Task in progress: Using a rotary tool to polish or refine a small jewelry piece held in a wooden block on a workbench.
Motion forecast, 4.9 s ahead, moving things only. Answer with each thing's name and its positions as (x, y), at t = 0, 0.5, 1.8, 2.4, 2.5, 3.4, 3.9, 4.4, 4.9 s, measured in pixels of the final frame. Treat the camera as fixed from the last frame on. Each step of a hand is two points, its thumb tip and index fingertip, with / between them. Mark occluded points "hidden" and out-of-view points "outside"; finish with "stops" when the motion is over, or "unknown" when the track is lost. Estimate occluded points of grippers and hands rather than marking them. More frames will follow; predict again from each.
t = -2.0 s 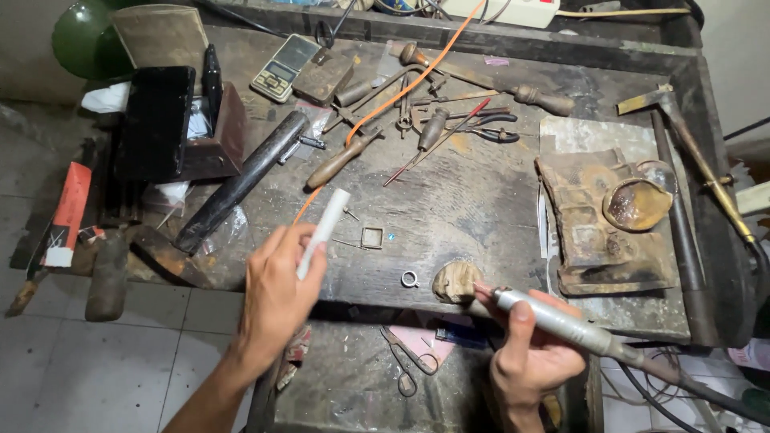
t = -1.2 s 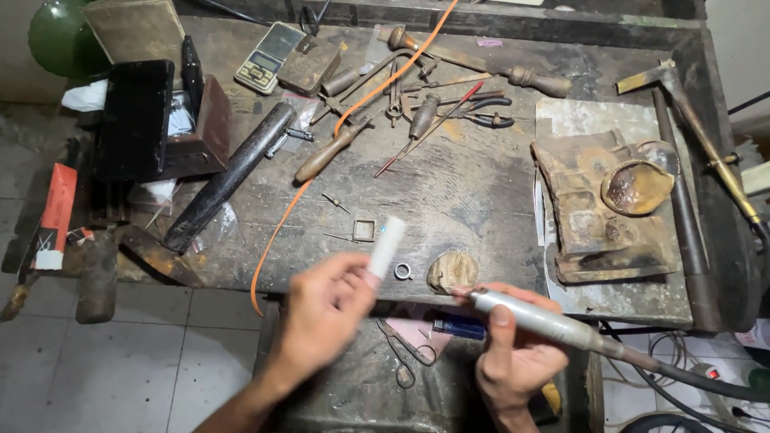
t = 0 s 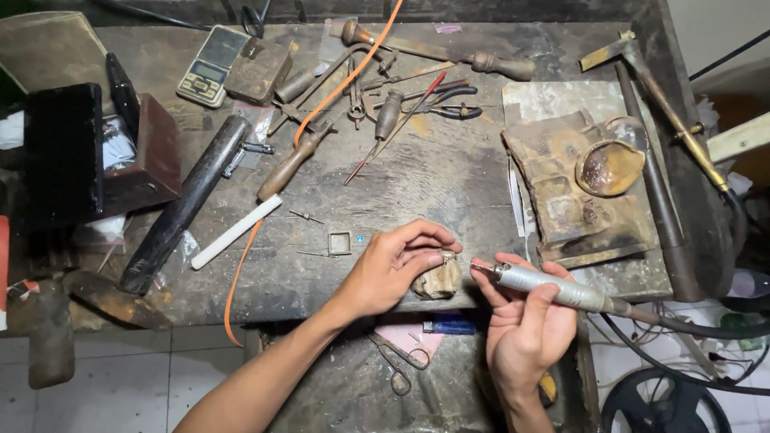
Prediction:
silver rotary tool handpiece: (553, 289) (559, 274) (537, 284) stops
left hand: (442, 256)/(450, 244) (442, 260)/(454, 251) (438, 257)/(438, 259) (438, 257)/(435, 260) (437, 257)/(436, 260) (437, 258)/(433, 260) (438, 255)/(429, 261) (433, 259)/(434, 258) (434, 257)/(427, 258)
right hand: (550, 282)/(544, 266) (545, 269)/(545, 255) (508, 271)/(524, 265) (507, 269)/(523, 266) (507, 271)/(521, 265) (506, 270)/(521, 265) (499, 270)/(518, 266) (495, 270)/(516, 264) (499, 266)/(511, 261)

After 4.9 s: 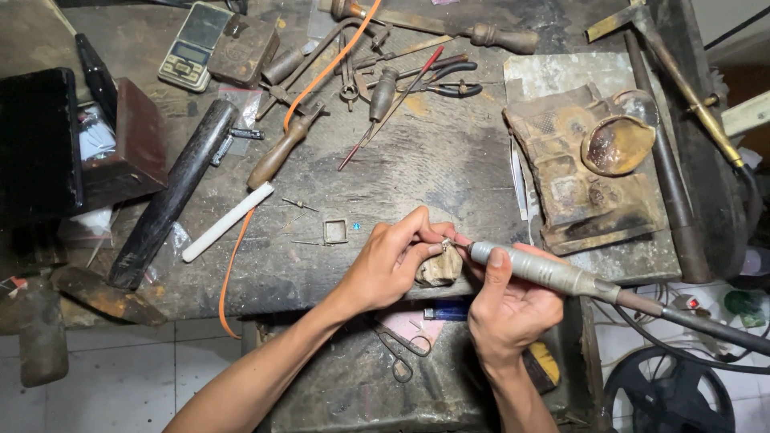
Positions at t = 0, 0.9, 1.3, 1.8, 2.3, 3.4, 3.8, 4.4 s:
right hand: (500, 252)/(513, 246) (494, 252)/(509, 245) (491, 251)/(506, 245) (506, 253)/(517, 248) (493, 257)/(514, 254) (498, 243)/(508, 248) (478, 245)/(499, 246) (480, 244)/(500, 249)

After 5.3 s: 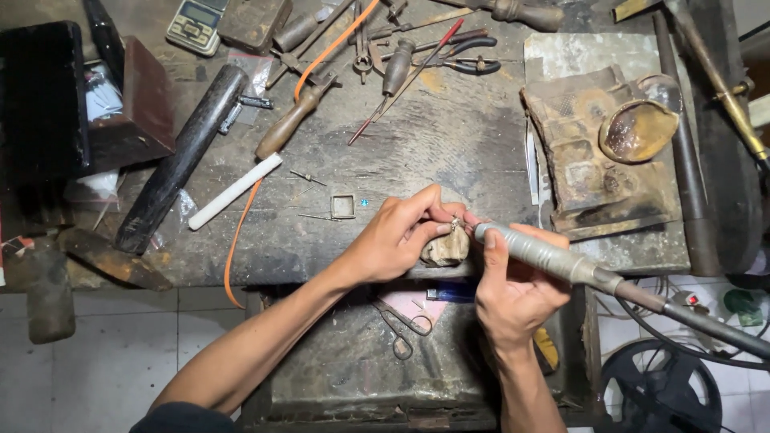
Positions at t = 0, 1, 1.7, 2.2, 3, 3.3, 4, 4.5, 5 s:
silver rotary tool handpiece: (539, 254) (548, 248) (542, 249) (556, 251) (577, 260) (582, 262) (589, 268) (576, 267) (512, 275)
white wax stick: (236, 191) (236, 191) (236, 191) (236, 191) (236, 191) (236, 191) (236, 191) (237, 185) (396, 251)
small silver ring: (455, 223) (455, 222) (455, 223) (454, 223) (453, 220) (453, 224) (391, 240) stops
left hand: (451, 224)/(447, 222) (451, 224)/(447, 223) (453, 225)/(449, 225) (450, 224)/(446, 221) (448, 229)/(440, 221) (437, 229)/(441, 229) (416, 309)/(406, 291) (239, 193)/(226, 173) (381, 254)/(392, 245)
right hand: (485, 226)/(510, 232) (507, 223)/(514, 225) (490, 225)/(511, 229) (511, 221)/(519, 223) (541, 233)/(545, 231) (547, 239)/(554, 238) (559, 246)/(563, 239) (546, 247)/(558, 241) (475, 262)/(488, 250)

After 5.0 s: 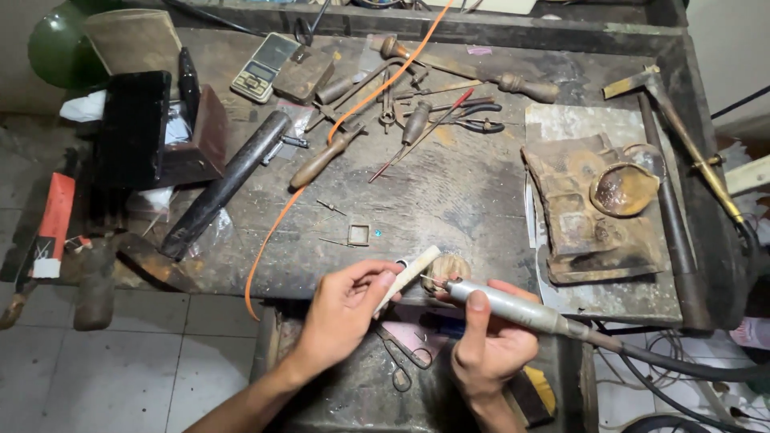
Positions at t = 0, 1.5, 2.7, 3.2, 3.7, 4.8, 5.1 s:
silver rotary tool handpiece: (508, 306) (552, 293) (558, 289) (559, 289) (545, 291) (538, 294) (539, 294)
white wax stick: (405, 278) (273, 214) stops
small silver ring: (401, 263) (458, 257) stops
left hand: (392, 279)/(402, 272) (449, 261)/(463, 248) (451, 261)/(465, 254) (457, 266)/(464, 255) (453, 267)/(456, 261) (452, 263)/(447, 266) (453, 262)/(444, 265)
right hand: (475, 291)/(488, 283) (557, 285)/(556, 277) (543, 281)/(565, 271) (551, 282)/(556, 269) (527, 280)/(541, 275) (514, 278)/(531, 278) (517, 279)/(531, 278)

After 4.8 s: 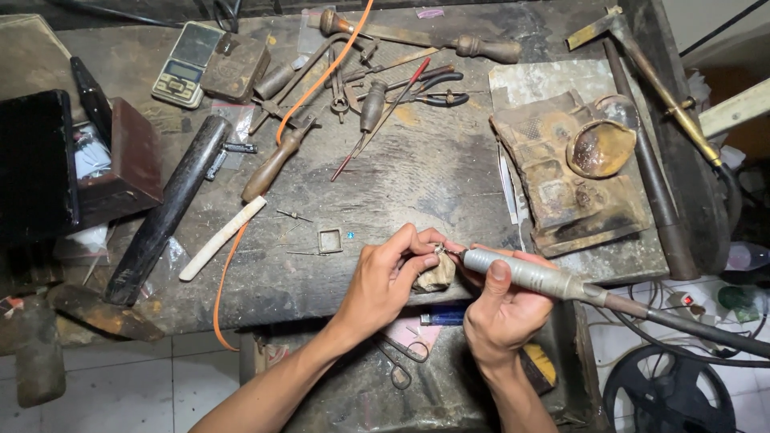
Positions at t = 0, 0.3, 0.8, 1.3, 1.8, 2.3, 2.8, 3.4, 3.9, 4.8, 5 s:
right hand: (499, 262)/(516, 257) (502, 263)/(516, 257) (499, 263)/(516, 257) (499, 262)/(514, 256) (494, 260)/(510, 256) (493, 260)/(507, 253) (491, 257)/(505, 258) (495, 259)/(507, 259) (481, 250)/(491, 252) (498, 256)/(506, 258) (487, 253)/(496, 253)

